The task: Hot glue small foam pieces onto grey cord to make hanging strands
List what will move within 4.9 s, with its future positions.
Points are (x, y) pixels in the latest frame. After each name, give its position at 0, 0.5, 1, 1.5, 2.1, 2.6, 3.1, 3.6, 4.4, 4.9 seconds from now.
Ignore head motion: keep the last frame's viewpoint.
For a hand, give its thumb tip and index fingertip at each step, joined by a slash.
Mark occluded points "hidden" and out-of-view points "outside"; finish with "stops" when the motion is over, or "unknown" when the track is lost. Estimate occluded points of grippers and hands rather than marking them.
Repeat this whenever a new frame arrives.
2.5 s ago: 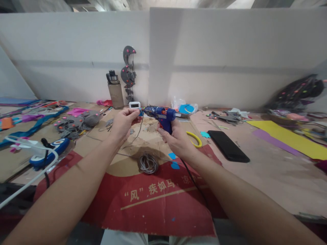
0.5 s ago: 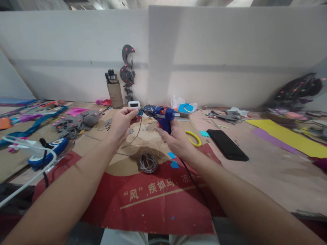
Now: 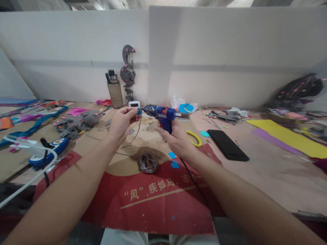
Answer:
blue hot glue gun: (163, 114) (163, 114) (163, 113) (163, 114) (163, 114) (163, 114) (163, 113) (160, 120) (156, 130) (156, 130)
small blue foam piece: (139, 111) (140, 111) (138, 111) (138, 110) (138, 110) (138, 110) (140, 112) (140, 112) (148, 119) (151, 119)
left hand: (139, 109)/(137, 111) (139, 109)/(137, 110) (139, 109)/(137, 110) (138, 108)/(136, 110) (138, 108)/(136, 110) (137, 108)/(136, 109) (141, 110)/(139, 111) (140, 109)/(138, 111) (149, 120)/(152, 119) (151, 119)/(150, 118)

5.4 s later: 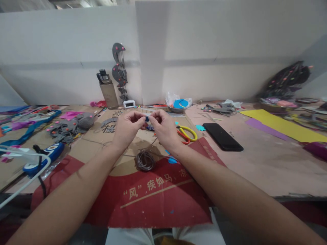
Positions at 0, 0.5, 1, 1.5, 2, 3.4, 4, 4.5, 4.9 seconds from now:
small blue foam piece: (147, 118) (147, 121) (149, 123) (147, 122) (148, 122) (146, 122) (147, 123) (148, 124) (148, 127)
left hand: (147, 117)/(146, 118) (146, 120)/(148, 120) (151, 122)/(151, 123) (149, 119)/(147, 121) (148, 120)/(146, 122) stops
right hand: (150, 116)/(150, 118) (150, 118)/(150, 120) (152, 121)/(151, 123) (151, 120)/(152, 123) (151, 120)/(151, 121) (151, 121)/(151, 123) (151, 121)/(151, 121) (151, 122)/(151, 124) (151, 124)/(152, 126)

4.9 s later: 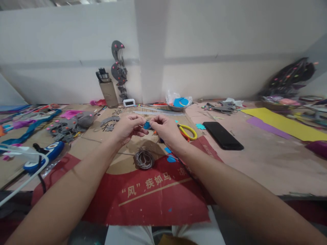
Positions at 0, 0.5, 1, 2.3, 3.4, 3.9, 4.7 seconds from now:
blue hot glue gun: (158, 136) (158, 136) (158, 136) (158, 136) (158, 136) (159, 128) (158, 106)
small blue foam piece: (147, 125) (147, 126) (149, 124) (148, 126) (150, 123) (135, 112) (130, 111)
left hand: (147, 121)/(144, 122) (144, 116)/(144, 123) (148, 119)/(149, 119) (147, 124)/(146, 127) (150, 122)/(149, 120) (136, 111)/(134, 109) (131, 111)/(130, 111)
right hand: (150, 123)/(151, 125) (150, 124)/(152, 125) (153, 121)/(153, 123) (152, 124)/(151, 126) (152, 120)/(152, 124) (159, 130)/(165, 133) (154, 118)/(153, 111)

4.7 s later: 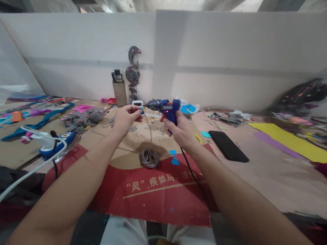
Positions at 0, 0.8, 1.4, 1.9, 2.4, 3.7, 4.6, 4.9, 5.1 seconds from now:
blue hot glue gun: (168, 109) (165, 110) (165, 111) (172, 111) (164, 128) stops
small blue foam piece: (142, 110) (143, 111) (142, 110) (143, 111) (149, 115) (158, 125) (157, 127) (156, 129) (155, 129)
left hand: (143, 110)/(141, 110) (145, 110)/(142, 111) (143, 109)/(141, 110) (144, 110)/(142, 109) (150, 115)/(147, 115) (161, 122)/(157, 122) (158, 125)/(157, 126) (158, 127)/(156, 128) (157, 128)/(155, 129)
right hand: (165, 119)/(164, 113) (163, 121)/(162, 110) (163, 121)/(162, 109) (167, 120)/(169, 116) (163, 122)/(165, 122) (161, 122)/(160, 124) (161, 126)/(160, 129) (159, 127)/(159, 131) (158, 128)/(158, 132)

